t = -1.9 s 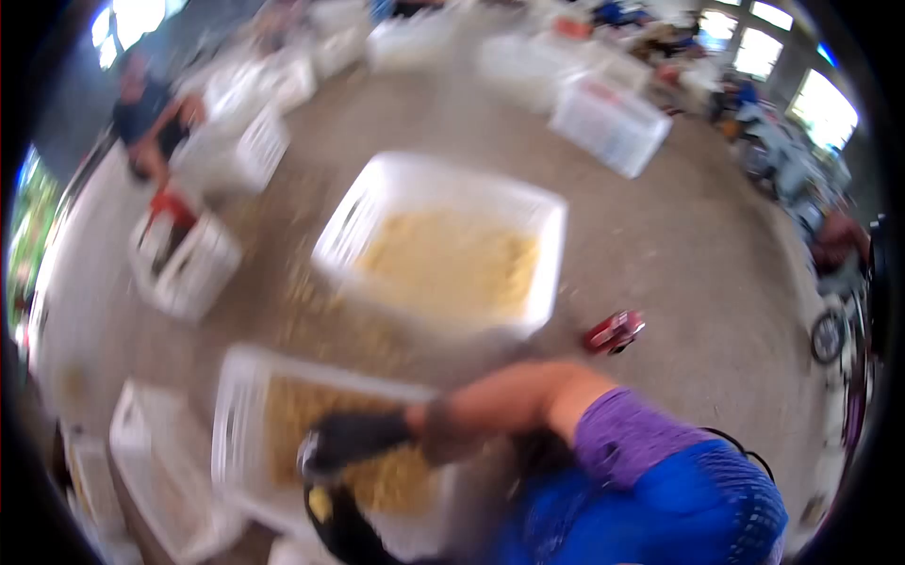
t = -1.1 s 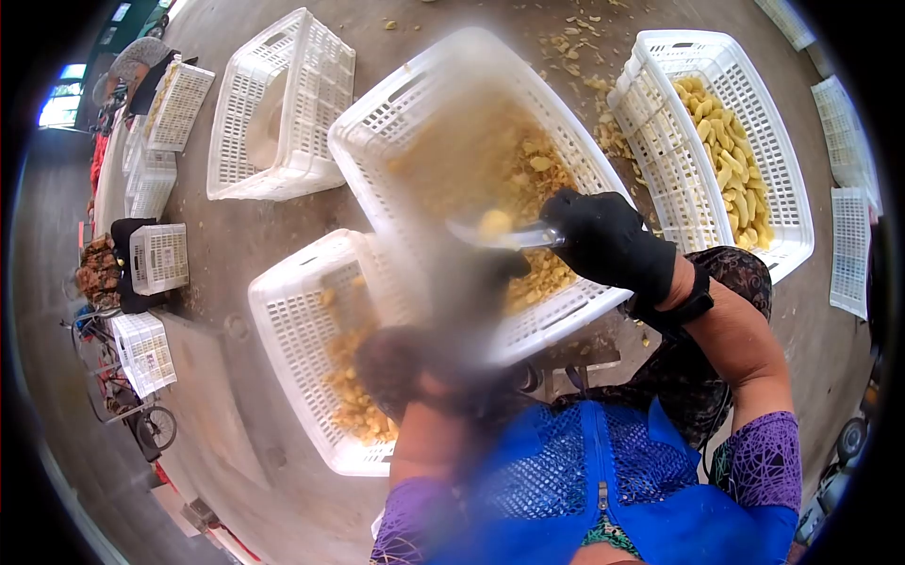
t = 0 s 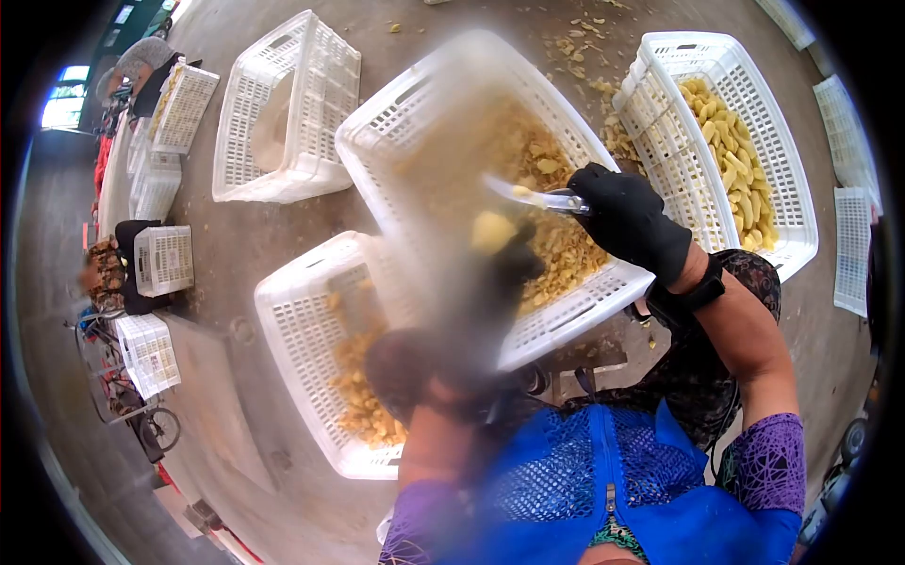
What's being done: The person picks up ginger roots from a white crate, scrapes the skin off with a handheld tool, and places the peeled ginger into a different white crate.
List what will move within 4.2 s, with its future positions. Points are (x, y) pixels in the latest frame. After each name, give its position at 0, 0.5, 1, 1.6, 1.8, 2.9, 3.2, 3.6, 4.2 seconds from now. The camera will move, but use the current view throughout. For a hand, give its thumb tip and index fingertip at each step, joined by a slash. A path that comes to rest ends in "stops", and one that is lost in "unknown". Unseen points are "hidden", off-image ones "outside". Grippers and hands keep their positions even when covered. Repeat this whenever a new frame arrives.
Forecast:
curved metal knife with round peeler end: (546, 199) (545, 198) (531, 250) (540, 249) (547, 217) (563, 207) (556, 249) (561, 254) (566, 209)
short yellow ginger piece: (491, 232) (492, 251) (510, 240) (505, 245) (502, 258) (495, 257) (495, 254) (503, 251) (489, 245)
left hand: (521, 264)/(536, 256) (519, 271)/(529, 256) (521, 270)/(520, 243) (507, 264)/(494, 237) (506, 260)/(492, 229) (504, 279)/(483, 245) (515, 260)/(489, 225) (504, 261)/(486, 228) (507, 261)/(491, 231)
right hand: (580, 199)/(579, 194) (575, 204)/(574, 195) (572, 231)/(560, 226) (576, 233)/(570, 225) (579, 220)/(577, 209) (582, 215)/(585, 204) (576, 245)/(578, 229) (583, 241)/(580, 233) (567, 227)/(571, 220)

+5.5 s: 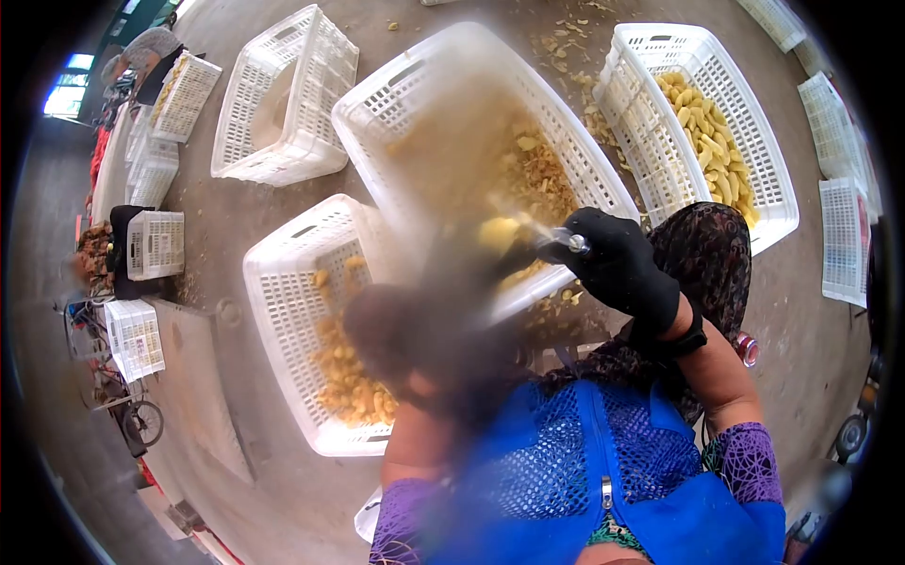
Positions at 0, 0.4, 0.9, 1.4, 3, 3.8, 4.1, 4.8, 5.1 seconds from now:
curved metal knife with round peeler end: (557, 236) (527, 240) (551, 203) (532, 239) (570, 180) (581, 150) (592, 134) (587, 150) (580, 151)
short yellow ginger piece: (499, 233) (499, 218) (479, 231) (487, 219) (535, 241) (556, 196) (570, 184) (563, 187) (562, 177)
left hand: (527, 249)/(515, 215) (502, 252)/(497, 226) (494, 260)/(487, 227) (498, 259)/(500, 237) (510, 233)/(529, 232) (342, 341)/(348, 327) (335, 314)/(340, 299) (271, 248)/(275, 237) (375, 97)/(383, 98)
right hand: (551, 247)/(566, 237) (555, 244)/(552, 230) (553, 221)/(562, 216) (548, 243)/(549, 229) (543, 223)/(517, 213) (559, 201)/(537, 178) (571, 185)/(552, 169) (583, 182)/(558, 165) (578, 153)/(559, 162)

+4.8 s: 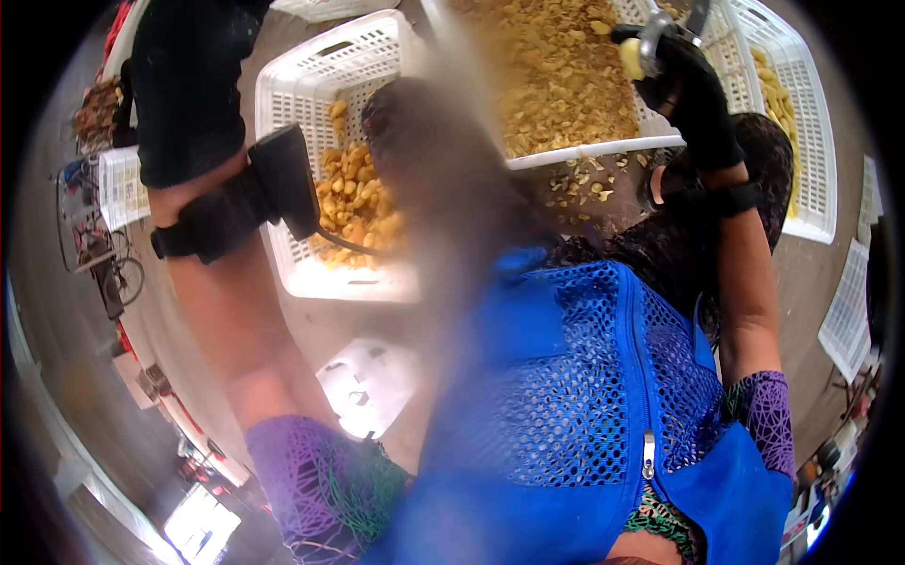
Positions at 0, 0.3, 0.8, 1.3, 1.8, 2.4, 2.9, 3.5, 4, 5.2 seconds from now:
curved metal knife with round peeler end: (673, 28) (661, 32) (705, 35) (711, 28) (688, 14) outside (643, 4) outside hidden outside
short yellow ginger piece: (632, 58) (631, 51) (660, 52) (656, 58) (639, 64) (605, 61) (612, 68) (588, 60) (684, 13) hidden
long ginger root: hidden hidden hidden hidden hidden hidden hidden hidden (286, 22) outside
left hand: (211, 10)/(223, 2) outside outside (270, 84)/(286, 66) (263, 204)/(269, 203) (318, 132)/(321, 135) (358, 115)/(345, 120) (346, 117)/(352, 113) (274, 63)/(290, 52) (584, 16)/(586, 8)
right hand: (659, 61)/(631, 33) (658, 33)/(631, 34) (685, 50)/(660, 27) (669, 54)/(643, 32) (642, 69)/(625, 37) (606, 55)/(588, 37) (611, 75)/(600, 52) (588, 46)/(592, 46) (687, 22)/outside outside

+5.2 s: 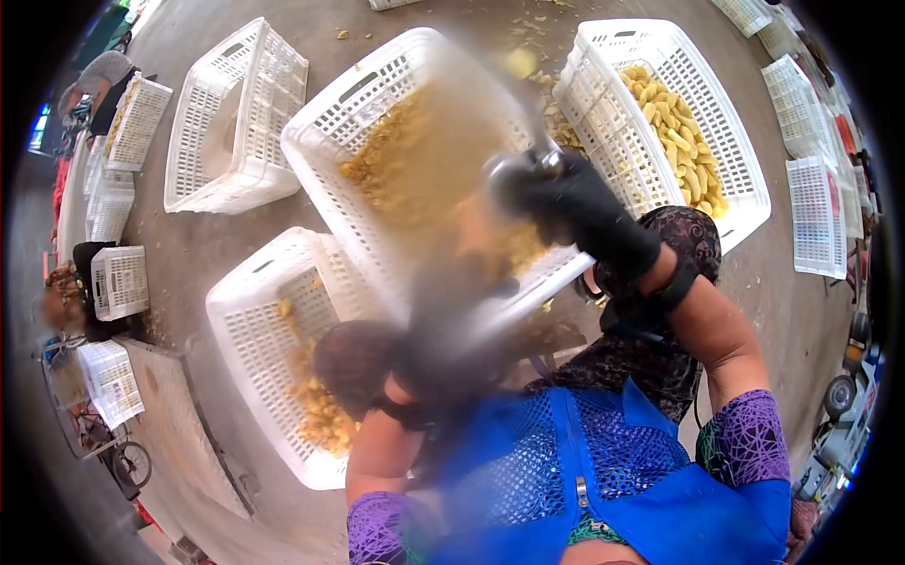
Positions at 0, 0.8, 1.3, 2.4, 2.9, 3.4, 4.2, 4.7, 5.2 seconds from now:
curved metal knife with round peeler end: (537, 151) (531, 145) (533, 125) (531, 142) (510, 166) (511, 157) (526, 156) (522, 142) (543, 143)
long ginger root: (475, 229) (468, 229) (482, 233) (486, 245) (467, 244) (468, 243) (474, 234) (485, 239) (493, 233)
left hand: (508, 271)/(504, 240) (464, 293)/(446, 262) (501, 277)/(487, 246) (522, 281)/(509, 237) (520, 269)/(508, 230) (505, 266)/(497, 238) (498, 263)/(492, 238) (500, 269)/(490, 238) (502, 264)/(497, 232)
right hand: (511, 181)/(507, 179) (507, 175)/(510, 175) (513, 145)/(518, 137) (504, 162)/(501, 173) (488, 194)/(485, 188) (498, 179)/(496, 172) (505, 181)/(494, 174) (520, 153)/(513, 156) (521, 177)/(513, 176)

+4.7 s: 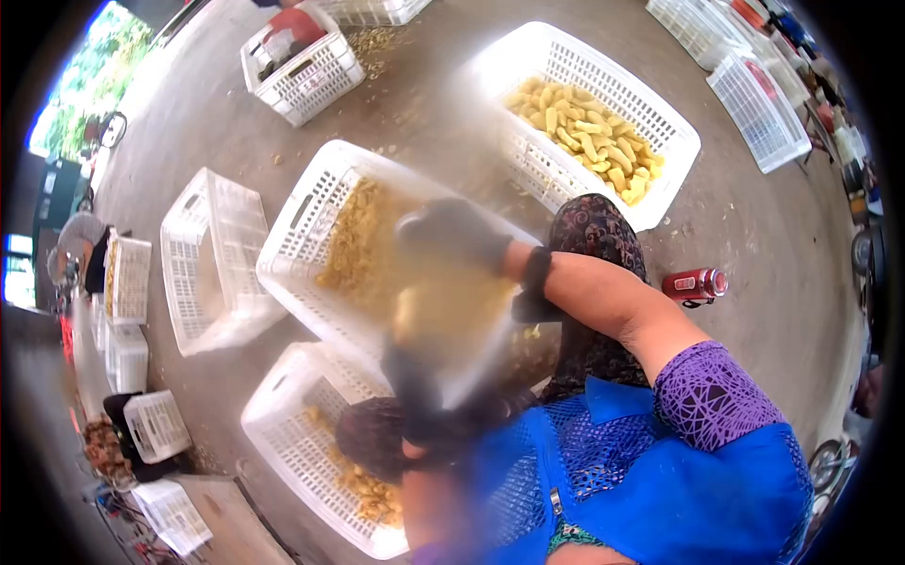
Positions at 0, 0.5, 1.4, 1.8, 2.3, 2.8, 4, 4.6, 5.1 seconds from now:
curved metal knife with round peeler end: (417, 222) (414, 225) (418, 215) (398, 249) (397, 242) (420, 208) (409, 252) (422, 278) (416, 228)
long ginger root: (410, 314) (412, 308) (414, 310) (432, 321) (420, 341) (406, 301) (422, 318) (433, 334) (431, 338)
left hand: (428, 332)/(417, 310) (426, 329)/(418, 305) (427, 329)/(412, 313) (435, 318)/(438, 312) (435, 336)/(424, 322) (421, 338)/(429, 326) (434, 333)/(422, 314) (442, 339)/(430, 334) (434, 349)/(424, 332)
right hand: (419, 232)/(416, 236) (409, 259)/(406, 259) (409, 235)/(418, 241) (408, 274)/(431, 286) (414, 279)/(417, 284) (402, 228)/(386, 223) (414, 257)/(410, 252) (423, 291)/(423, 284) (412, 246)/(420, 235)

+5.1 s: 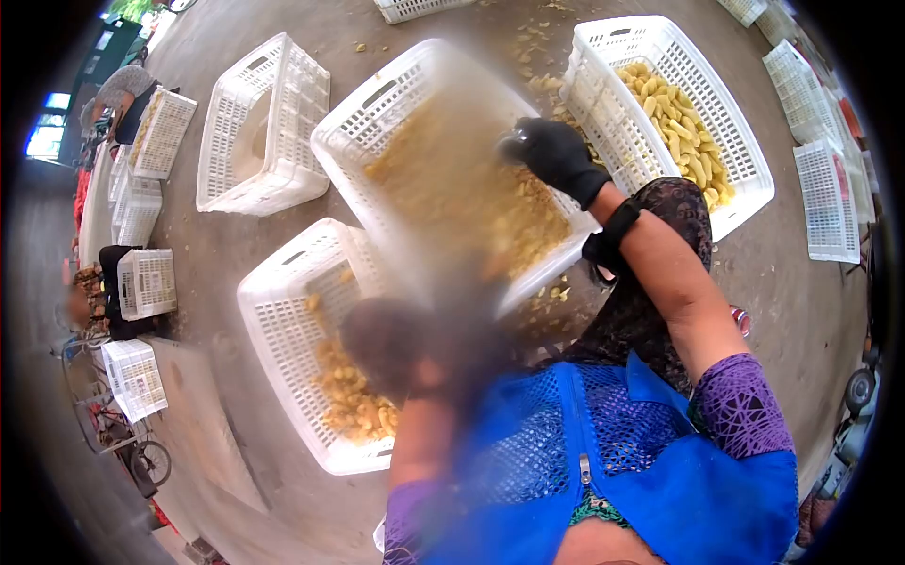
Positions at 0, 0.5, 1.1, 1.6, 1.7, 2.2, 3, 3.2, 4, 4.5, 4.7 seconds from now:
curved metal knife with round peeler end: (513, 137) (495, 185) (512, 130) (525, 135) (523, 126) (532, 115) (513, 167) (535, 129) (517, 144) (506, 151) (524, 124)
long ginger root: (495, 247) (488, 233) (509, 250) (506, 222) (511, 221) (509, 222) (503, 228) (503, 230) (477, 213) (480, 213) (459, 216)
left hand: (497, 258)/(488, 239) (495, 242)/(490, 248) (498, 268)/(499, 247) (508, 241)/(507, 214) (511, 245)/(510, 219) (518, 255)/(514, 232) (534, 248)/(521, 240) (531, 230)/(526, 240) (501, 242)/(502, 230) (485, 255)/(482, 245) (473, 254)/(476, 250)
right hand: (503, 153)/(513, 146) (498, 193)/(501, 189) (505, 150)/(508, 152) (515, 148)/(516, 149) (518, 144)/(515, 144) (515, 136)/(514, 132) (510, 190)/(502, 175) (520, 189)/(509, 171) (500, 170)/(498, 160) (496, 165)/(494, 159) (506, 137)/(507, 136)

